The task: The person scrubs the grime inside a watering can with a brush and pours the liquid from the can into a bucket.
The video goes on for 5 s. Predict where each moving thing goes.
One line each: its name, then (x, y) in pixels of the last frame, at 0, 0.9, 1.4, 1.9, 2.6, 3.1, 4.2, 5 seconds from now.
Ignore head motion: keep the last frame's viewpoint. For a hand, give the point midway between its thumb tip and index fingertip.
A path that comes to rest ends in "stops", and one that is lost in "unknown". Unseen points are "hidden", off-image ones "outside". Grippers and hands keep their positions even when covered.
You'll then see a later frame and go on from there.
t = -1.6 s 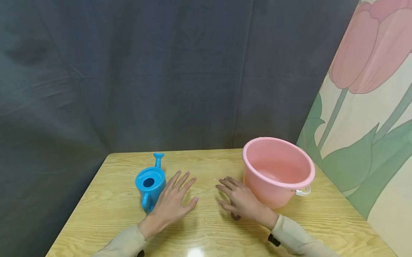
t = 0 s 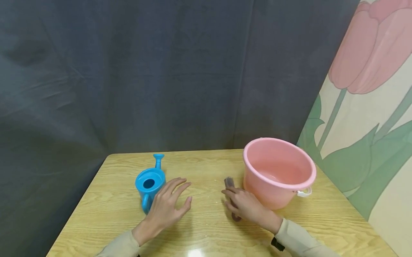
left hand: (195, 190) (184, 189) (176, 188) (170, 188) (160, 189) (153, 192) (149, 196) (150, 198)
right hand: (227, 196) (239, 205) (239, 206) (239, 205) (239, 206) (238, 207) (239, 211) (240, 201)

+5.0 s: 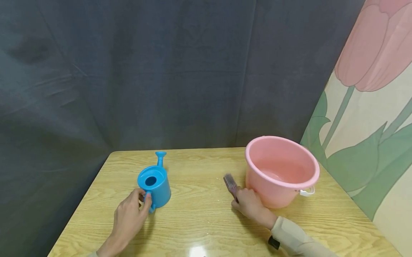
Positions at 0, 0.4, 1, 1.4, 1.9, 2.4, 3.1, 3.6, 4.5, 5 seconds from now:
blue watering can: (154, 187) (154, 187) (154, 186) (154, 186) (154, 185) (154, 184) (157, 183) (162, 182) (176, 179) (185, 178)
brown scrub brush: (236, 193) (235, 190) (235, 189) (234, 188) (234, 188) (233, 187) (231, 185) (231, 183) (229, 179) (230, 178)
left hand: (152, 196) (156, 197) (151, 195) (153, 198) (151, 197) (150, 198) (153, 195) (157, 191) (171, 182) (181, 180)
right hand: (242, 200) (242, 197) (243, 192) (241, 192) (240, 192) (240, 191) (237, 188) (236, 186) (235, 182) (238, 181)

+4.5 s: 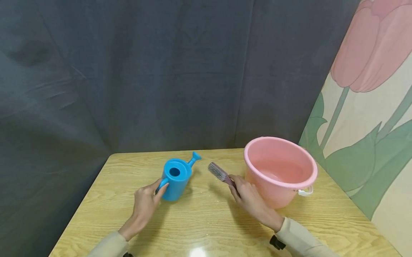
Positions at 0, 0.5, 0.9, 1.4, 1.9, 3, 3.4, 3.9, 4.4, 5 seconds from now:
blue watering can: (176, 179) (185, 179) (195, 180) (198, 180) (200, 179) (202, 180) stops
brown scrub brush: (228, 180) (230, 178) (228, 179) (227, 177) (220, 180) (222, 176) stops
left hand: (171, 183) (181, 181) (191, 184) (196, 182) (196, 186) (201, 187) (202, 184) (199, 183) (201, 185) (203, 186)
right hand: (234, 182) (237, 181) (235, 181) (234, 179) (229, 179) (230, 176) (232, 174) (231, 174) (229, 175) (227, 176)

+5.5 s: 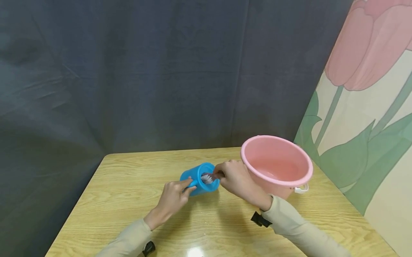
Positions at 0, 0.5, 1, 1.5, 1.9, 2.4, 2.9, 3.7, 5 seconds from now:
brown scrub brush: (217, 176) (219, 175) (216, 174) (216, 173) (215, 173) (216, 173) (214, 173) (213, 174) (207, 179)
right hand: (221, 174) (222, 175) (222, 171) (221, 172) (221, 172) (220, 171) (219, 171) (219, 172) (212, 178)

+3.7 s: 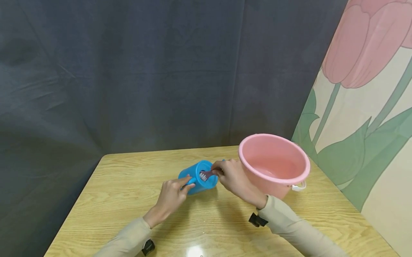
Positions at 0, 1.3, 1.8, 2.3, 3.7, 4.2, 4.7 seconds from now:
right hand: (217, 171) (210, 177) (211, 176) (214, 175) stops

